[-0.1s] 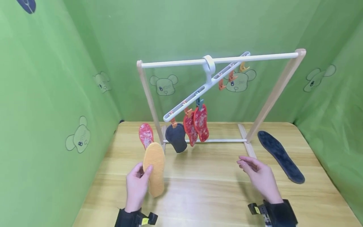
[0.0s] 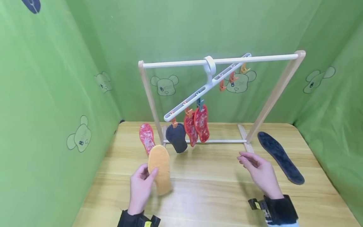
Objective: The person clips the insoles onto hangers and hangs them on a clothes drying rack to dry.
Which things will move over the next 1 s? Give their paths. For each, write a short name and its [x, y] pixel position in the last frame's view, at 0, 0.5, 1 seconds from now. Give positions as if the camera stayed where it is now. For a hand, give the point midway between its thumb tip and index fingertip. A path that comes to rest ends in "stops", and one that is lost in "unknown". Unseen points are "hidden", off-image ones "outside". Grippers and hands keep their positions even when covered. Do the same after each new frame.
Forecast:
orange insole: [161, 169] [188, 178] [201, 178]
left hand: [166, 165] [188, 174] [196, 171]
right hand: [248, 154] [246, 115] [233, 86]

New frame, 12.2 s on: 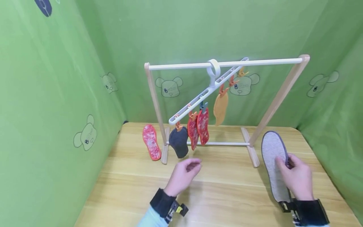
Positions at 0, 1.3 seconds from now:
black and grey insole: [277, 166] [271, 174]
left hand: [210, 162] [247, 83]
right hand: [287, 156] [278, 165]

